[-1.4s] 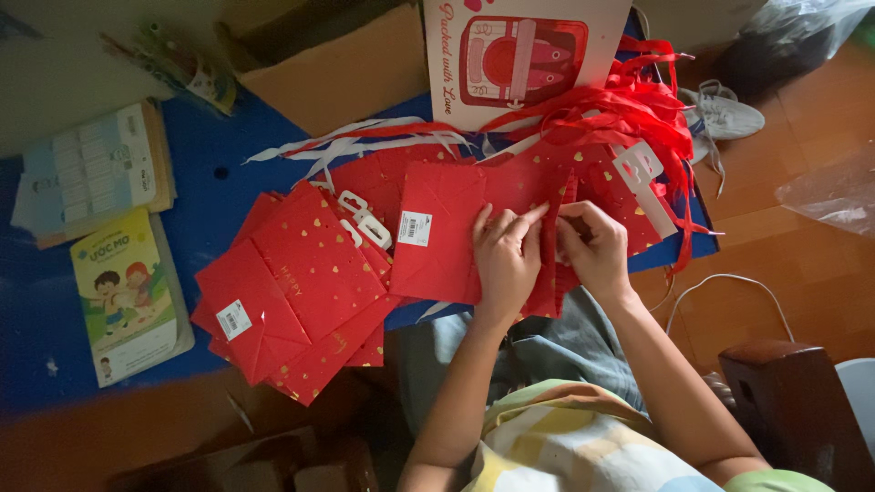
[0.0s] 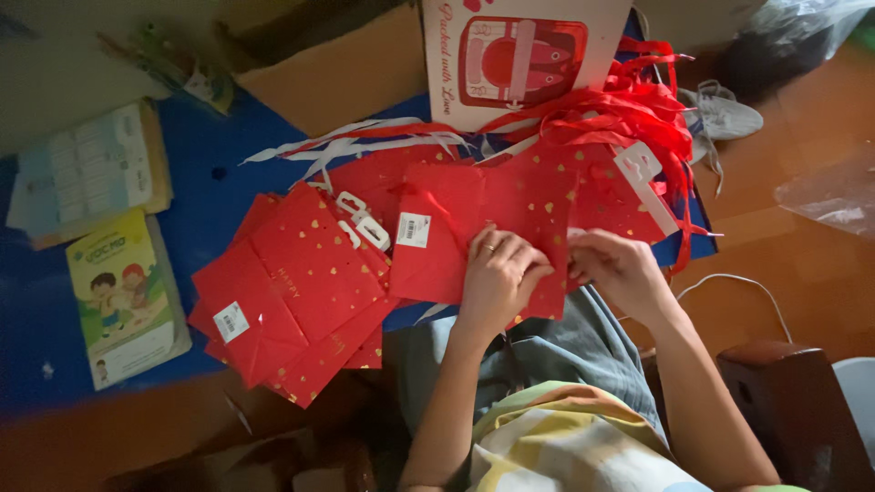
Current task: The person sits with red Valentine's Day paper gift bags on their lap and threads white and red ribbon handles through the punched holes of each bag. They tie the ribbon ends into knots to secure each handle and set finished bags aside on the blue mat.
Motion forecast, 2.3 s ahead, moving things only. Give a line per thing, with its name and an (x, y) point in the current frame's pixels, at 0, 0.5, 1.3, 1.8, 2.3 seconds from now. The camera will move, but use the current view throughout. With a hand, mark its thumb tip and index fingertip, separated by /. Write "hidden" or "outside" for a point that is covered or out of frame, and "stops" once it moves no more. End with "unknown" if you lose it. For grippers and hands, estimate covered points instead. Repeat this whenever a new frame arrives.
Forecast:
right hand: (578, 254)/(566, 244) (562, 281)/(553, 257) (561, 259)/(562, 247) stops

